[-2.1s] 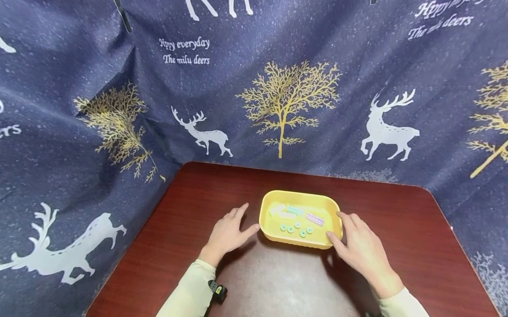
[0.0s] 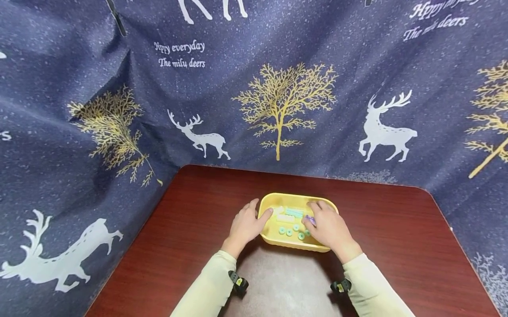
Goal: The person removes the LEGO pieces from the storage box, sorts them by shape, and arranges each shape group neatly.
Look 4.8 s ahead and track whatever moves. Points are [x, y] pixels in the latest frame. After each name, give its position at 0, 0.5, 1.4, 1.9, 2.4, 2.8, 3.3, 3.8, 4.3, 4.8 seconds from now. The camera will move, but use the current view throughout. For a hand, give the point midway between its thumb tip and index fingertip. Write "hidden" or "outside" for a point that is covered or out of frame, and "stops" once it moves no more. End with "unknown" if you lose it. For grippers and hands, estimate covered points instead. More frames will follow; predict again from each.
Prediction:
purple LEGO brick: [312, 220] [312, 220] [309, 218] [308, 218] [307, 217] [307, 215] [310, 218] [307, 220] [300, 226] [293, 235]
right hand: [305, 212] [303, 212] [305, 215] [306, 219] [305, 220] [304, 218] [303, 218] [299, 219] [291, 226] [285, 235]

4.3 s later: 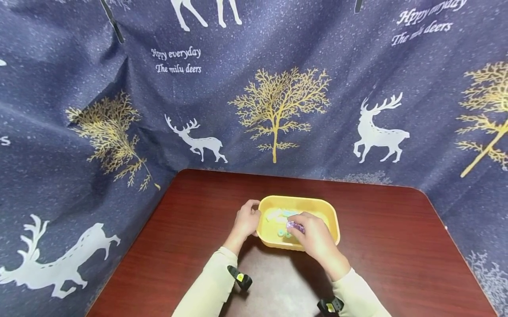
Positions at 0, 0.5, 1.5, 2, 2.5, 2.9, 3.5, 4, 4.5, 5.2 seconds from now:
purple LEGO brick: [297, 226] [290, 235] [280, 258] [274, 266] stops
right hand: [287, 227] [281, 236] [269, 259] [264, 269] [262, 272] [262, 272] [262, 272] [265, 267] [269, 255] [280, 234]

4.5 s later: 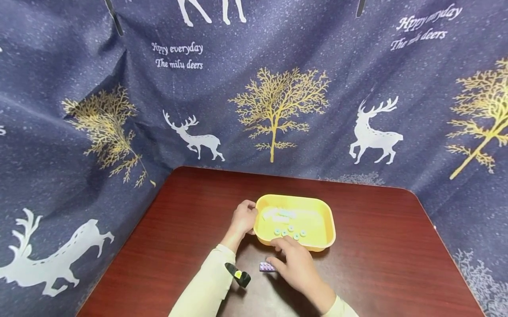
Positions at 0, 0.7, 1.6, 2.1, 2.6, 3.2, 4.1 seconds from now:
right hand: [268, 253] [278, 233] [287, 219] [288, 212] [286, 209] [282, 209] [281, 212]

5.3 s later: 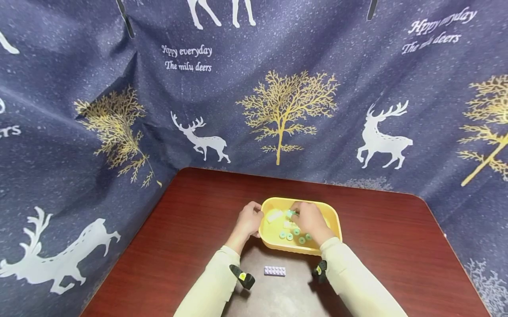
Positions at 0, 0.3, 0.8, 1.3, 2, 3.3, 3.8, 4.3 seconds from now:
mint green LEGO brick: [293, 214] [295, 212] [298, 215] [302, 219] [305, 230] [301, 260] [302, 269] [304, 275]
right hand: [290, 214] [292, 213] [293, 214] [296, 218] [300, 230] [296, 261] [296, 271] [296, 277]

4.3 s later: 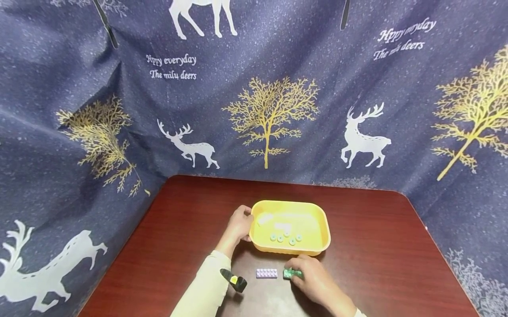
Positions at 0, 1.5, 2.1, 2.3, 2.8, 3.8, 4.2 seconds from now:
right hand: [287, 277] [289, 257] [287, 243] [287, 238] [284, 226] [278, 224] [277, 227]

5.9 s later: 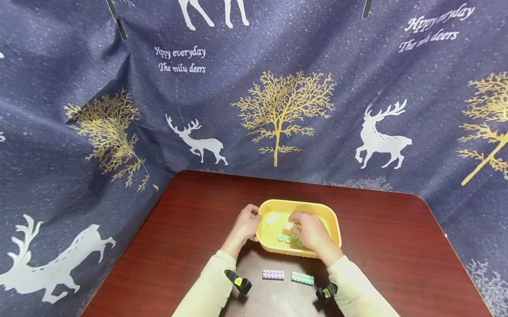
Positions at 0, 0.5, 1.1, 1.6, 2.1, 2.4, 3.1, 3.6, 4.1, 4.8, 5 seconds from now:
pale yellow LEGO brick: [292, 225] [301, 229] [311, 236] [319, 245] [326, 254] [331, 262] [332, 279] stops
right hand: [289, 227] [297, 230] [306, 238] [315, 246] [321, 256] [325, 264] [328, 282] stops

